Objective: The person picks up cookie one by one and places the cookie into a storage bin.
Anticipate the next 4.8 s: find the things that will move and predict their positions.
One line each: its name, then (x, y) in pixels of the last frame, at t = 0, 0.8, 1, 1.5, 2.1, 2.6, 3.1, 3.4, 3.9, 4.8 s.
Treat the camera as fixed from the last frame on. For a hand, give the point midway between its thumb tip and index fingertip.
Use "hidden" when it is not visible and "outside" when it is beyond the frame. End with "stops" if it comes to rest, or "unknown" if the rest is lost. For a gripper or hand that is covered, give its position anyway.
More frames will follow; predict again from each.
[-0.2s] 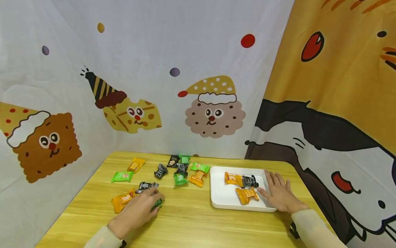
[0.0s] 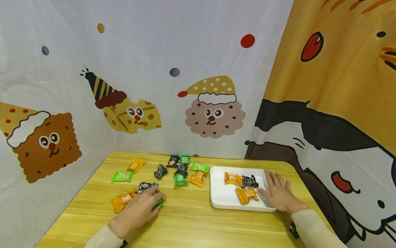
green wrapped cookie: (158, 203) (164, 198) (168, 196) (178, 192) (191, 188) (199, 187) (208, 185) (214, 185) (219, 185) (235, 188)
left hand: (164, 205) (170, 199) (173, 196) (185, 193) (198, 189) (206, 187) (214, 186) (220, 186) (225, 186) (239, 192)

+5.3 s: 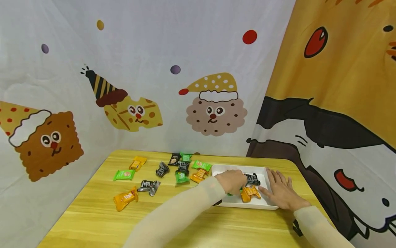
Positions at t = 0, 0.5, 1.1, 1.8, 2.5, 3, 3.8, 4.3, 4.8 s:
orange wrapped cookie: (126, 198) (126, 198) (126, 198) (126, 198) (126, 198) (126, 198) (126, 198) (132, 196) (133, 194)
left hand: (241, 193) (243, 193) (241, 189) (225, 182) (189, 181) (164, 186) (143, 193) (139, 195) (139, 195)

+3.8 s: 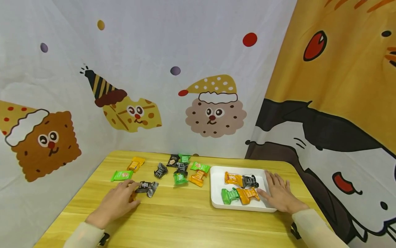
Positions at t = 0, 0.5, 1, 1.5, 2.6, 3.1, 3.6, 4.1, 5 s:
orange wrapped cookie: (131, 197) (130, 197) (131, 196) (132, 196) (129, 194) (127, 190) (130, 189) (137, 188) (160, 185)
left hand: (141, 195) (137, 197) (137, 197) (135, 196) (131, 194) (129, 190) (133, 188) (140, 187) (164, 183)

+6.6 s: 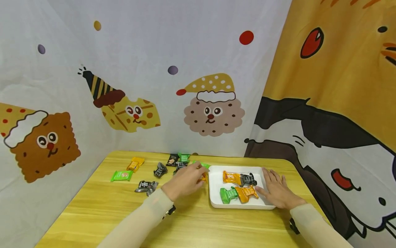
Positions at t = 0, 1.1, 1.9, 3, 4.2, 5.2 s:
orange wrapped cookie: (204, 178) (222, 173) (224, 174) (217, 178) stops
left hand: (208, 177) (225, 174) (227, 174) (225, 173) (205, 172) (205, 177)

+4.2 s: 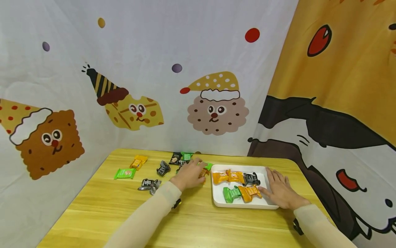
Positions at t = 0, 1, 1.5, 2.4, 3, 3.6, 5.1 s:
left hand: (208, 171) (208, 176) (207, 179) (206, 179) (206, 180) (206, 180) (210, 175)

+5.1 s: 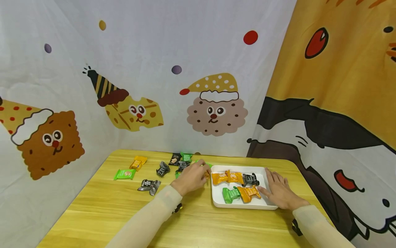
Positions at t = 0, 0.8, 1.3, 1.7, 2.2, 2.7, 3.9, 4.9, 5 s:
orange wrapped cookie: (207, 176) (215, 173) (222, 174) (229, 176) (237, 180) (238, 183) (230, 181) stops
left hand: (209, 175) (217, 174) (224, 174) (230, 177) (235, 184) (240, 183) (220, 177) (182, 179) (178, 180)

